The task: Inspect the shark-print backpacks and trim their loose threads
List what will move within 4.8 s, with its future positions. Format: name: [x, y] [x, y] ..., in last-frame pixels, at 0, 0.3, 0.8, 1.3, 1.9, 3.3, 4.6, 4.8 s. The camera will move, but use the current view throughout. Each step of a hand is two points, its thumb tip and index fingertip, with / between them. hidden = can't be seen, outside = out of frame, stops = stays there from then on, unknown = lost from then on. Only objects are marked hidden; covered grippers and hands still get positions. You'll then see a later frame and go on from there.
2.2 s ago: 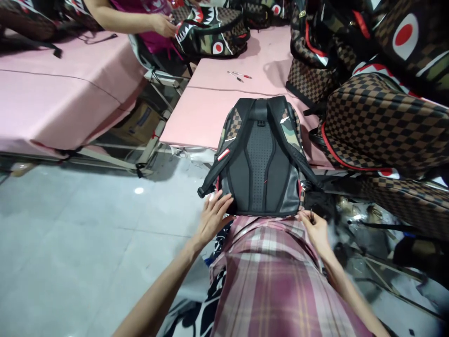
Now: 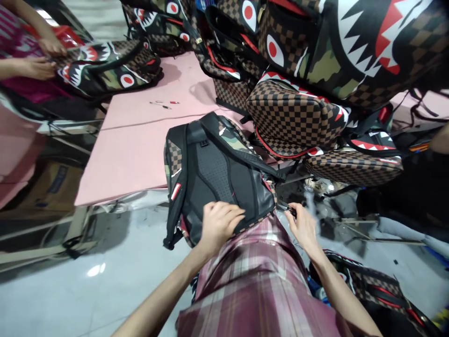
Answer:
small dark thread snips: [287, 209] [286, 205] [286, 204] [291, 205] [285, 203] [275, 184] [274, 178] [275, 177]
left hand: [240, 215]/[242, 212] [276, 201]/[276, 200] [278, 200]/[275, 202] [271, 204]/[266, 223] [274, 202]/[276, 202] [189, 226]/[184, 233] [176, 219]/[178, 222] [174, 221]/[178, 216]
right hand: [287, 212]/[289, 205] [286, 208]/[284, 206] [286, 207]/[284, 205] [290, 206]/[289, 203] [285, 206]/[283, 205] [268, 173]/[275, 182] [268, 177]/[277, 182] [267, 178]/[277, 182]

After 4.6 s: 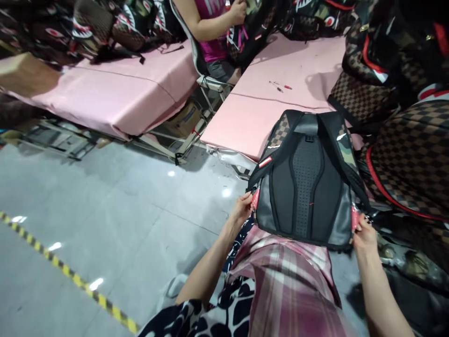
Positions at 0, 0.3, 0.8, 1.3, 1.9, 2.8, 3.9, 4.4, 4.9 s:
checkered shark-print backpack with red lining: [306, 180] [306, 180] [303, 175] [302, 175] [306, 181] [298, 176] [295, 171] [294, 179] [294, 181]
small dark thread snips: [366, 220] [370, 222] hidden hidden [379, 223] hidden [315, 139] [317, 137] [307, 167]
left hand: [257, 195]/[255, 197] [255, 195]/[257, 192] [258, 194]/[261, 194] [259, 196]/[262, 191] [274, 186]/[273, 182] [265, 187]/[267, 181] [280, 133]/[284, 129] [283, 141]/[285, 135] [301, 136]/[294, 140]

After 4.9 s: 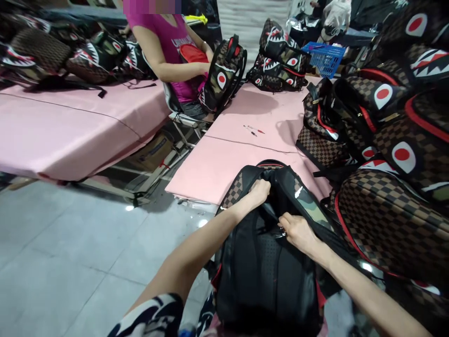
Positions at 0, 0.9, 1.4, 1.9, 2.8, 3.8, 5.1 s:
small dark thread snips: [282, 228] [280, 219] hidden hidden hidden hidden [291, 202]
left hand: [274, 190]/[268, 194] [259, 242]/[266, 237] [259, 241]/[267, 236] [261, 241]/[267, 234] [274, 224]/[272, 224] [266, 216]/[266, 226] [272, 207]/[274, 209]
right hand: [284, 222]/[281, 224] [280, 228]/[279, 217] [279, 228]/[277, 230] [281, 227]/[279, 229] [281, 215]/[280, 217] [282, 215]/[280, 215] [294, 204]/[292, 202]

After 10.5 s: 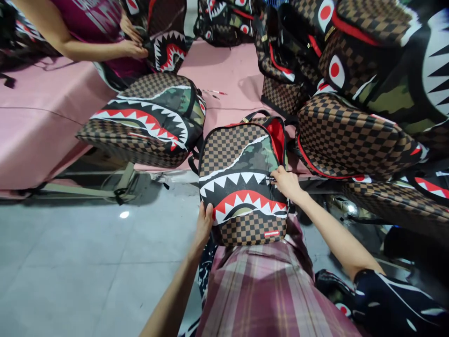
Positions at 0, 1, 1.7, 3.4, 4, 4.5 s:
checkered shark-print backpack with red lining: [243, 183] [242, 184] [234, 178] [236, 181] [242, 181] [235, 181]
small dark thread snips: [271, 179] [276, 209] hidden hidden hidden hidden
left hand: [211, 204]/[210, 196] [262, 180]/[254, 166] [242, 179]/[245, 177] [251, 184]/[251, 174] [201, 159]/[199, 156] [200, 160]/[202, 155]
right hand: [274, 180]/[271, 176] [277, 209]/[272, 215] [286, 158]/[284, 149] [263, 162]/[259, 164] [270, 157]/[280, 164] [264, 137]/[266, 130]

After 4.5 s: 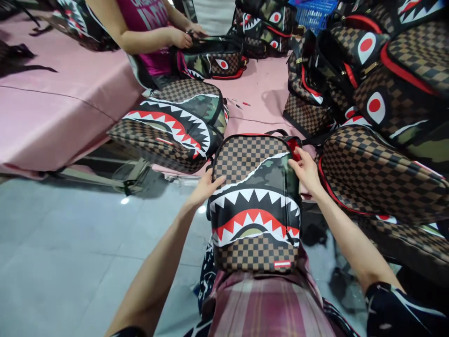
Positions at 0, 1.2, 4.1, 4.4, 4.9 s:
checkered shark-print backpack with red lining: [255, 203] [258, 204] [260, 211] [257, 210] [262, 212]
small dark thread snips: hidden hidden [266, 179] [254, 182] [270, 189]
left hand: [224, 176]/[224, 170] [219, 172]/[223, 170] [261, 198]/[257, 204] [239, 182]/[237, 184] unknown
right hand: [292, 163]/[294, 155] [282, 150]/[281, 144] [263, 179]/[263, 179] [262, 184]/[256, 183] [273, 190]/[270, 190]

